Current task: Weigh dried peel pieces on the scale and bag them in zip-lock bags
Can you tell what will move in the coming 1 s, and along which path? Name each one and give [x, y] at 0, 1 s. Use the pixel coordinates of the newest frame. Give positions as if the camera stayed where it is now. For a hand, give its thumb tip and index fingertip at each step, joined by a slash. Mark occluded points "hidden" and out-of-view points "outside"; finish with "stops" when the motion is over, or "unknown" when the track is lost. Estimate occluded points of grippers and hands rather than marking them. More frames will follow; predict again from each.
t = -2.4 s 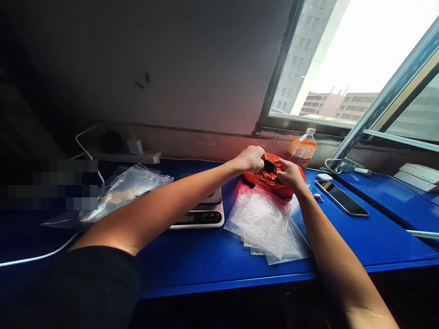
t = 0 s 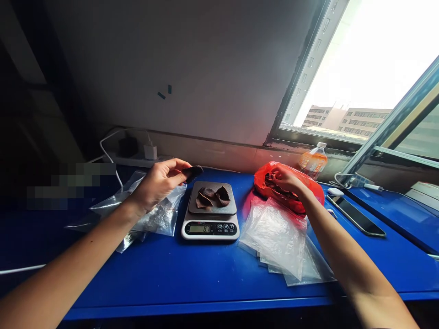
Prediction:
right hand: [274, 182]/[271, 178] [282, 176]/[278, 172]

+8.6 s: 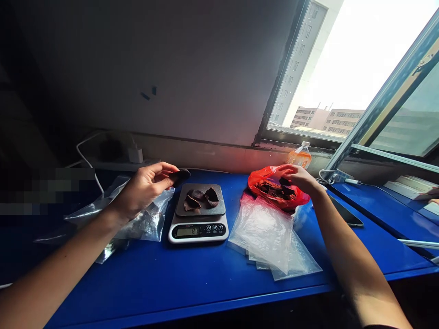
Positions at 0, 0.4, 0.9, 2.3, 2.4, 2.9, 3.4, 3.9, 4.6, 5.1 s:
small dark dried peel piece: hidden hidden hidden [239, 197] [237, 199] [230, 205] [220, 201] [213, 204] [209, 207] [209, 207]
left hand: [181, 179]/[180, 174] [181, 181]/[181, 175] [183, 180]/[182, 175] [185, 180]/[184, 176] [185, 180]/[184, 176] [186, 179]/[184, 175] [187, 179]/[184, 176] [187, 179]/[184, 175] [189, 181]/[185, 177] [190, 182]/[188, 179]
right hand: [283, 179]/[278, 175] [285, 174]/[284, 168] [271, 183]/[270, 185] [238, 194]/[239, 191] [236, 197]/[236, 194] [228, 203]/[226, 200] [225, 200]/[225, 198] [222, 204]/[217, 205] [224, 199]/[220, 196] [226, 198]/[222, 198]

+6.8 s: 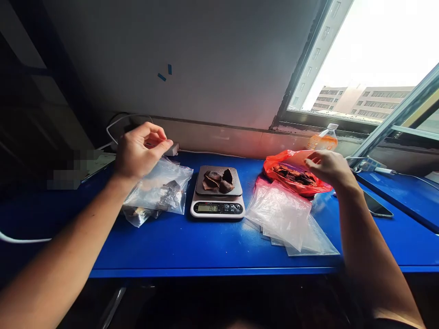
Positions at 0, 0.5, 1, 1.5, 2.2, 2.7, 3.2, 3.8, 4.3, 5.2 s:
clear zip-lock bag: [279, 213] [283, 214] [283, 216] [203, 223] [185, 229] [183, 235] [184, 234] [184, 231] [182, 231] [184, 221]
left hand: [174, 141]/[168, 141] [182, 150]/[183, 150] [185, 152]/[185, 152] [205, 164]/[207, 166] [210, 185]/[212, 190] [214, 192]/[214, 196] [215, 189]/[216, 198] [214, 189]/[217, 194] [213, 188]/[216, 192] [213, 187]/[213, 194]
right hand: [303, 164]/[306, 169] [287, 188]/[285, 190] [285, 186]/[280, 186] [237, 192]/[231, 174] [212, 190]/[218, 180] [216, 193]/[218, 187] [210, 196]/[225, 201] [211, 191]/[224, 202] [212, 189]/[225, 200] [214, 187]/[228, 200]

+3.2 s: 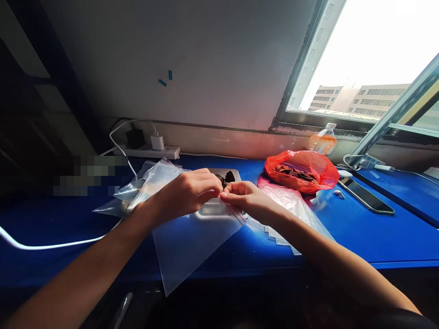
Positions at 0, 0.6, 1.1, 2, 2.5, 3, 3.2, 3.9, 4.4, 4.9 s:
bunch of dried peel pieces: [225, 179] [225, 179] [225, 179] [225, 179] [225, 179] [225, 179] [225, 179] [215, 179] [207, 155] [209, 176]
clear zip-lock bag: [194, 235] [195, 232] [194, 233] [195, 223] [190, 219] [206, 211] [182, 175] [177, 174] [184, 180] [185, 185]
left hand: [220, 191]/[220, 200] [219, 191]/[222, 195] [218, 190]/[220, 194] [218, 189]/[218, 195] [219, 198]/[224, 201] [213, 234]/[240, 180] [205, 188]/[195, 129] [199, 178]/[190, 130] [209, 182]/[195, 130] [204, 165]/[189, 130]
right hand: [216, 198]/[230, 203] [216, 193]/[228, 203] [217, 191]/[229, 202] [219, 189]/[233, 201] [216, 212]/[215, 203] [213, 218]/[214, 184] [220, 186]/[223, 163] [213, 178]/[210, 177] [211, 157]/[204, 165] [178, 128]/[186, 137]

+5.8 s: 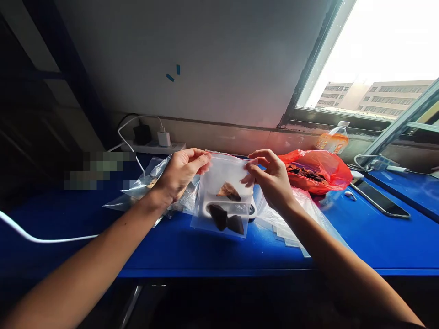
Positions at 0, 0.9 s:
left hand: [215, 156]/[212, 158] [224, 164]/[218, 166]
right hand: [247, 166]/[251, 161] [222, 167]/[208, 149]

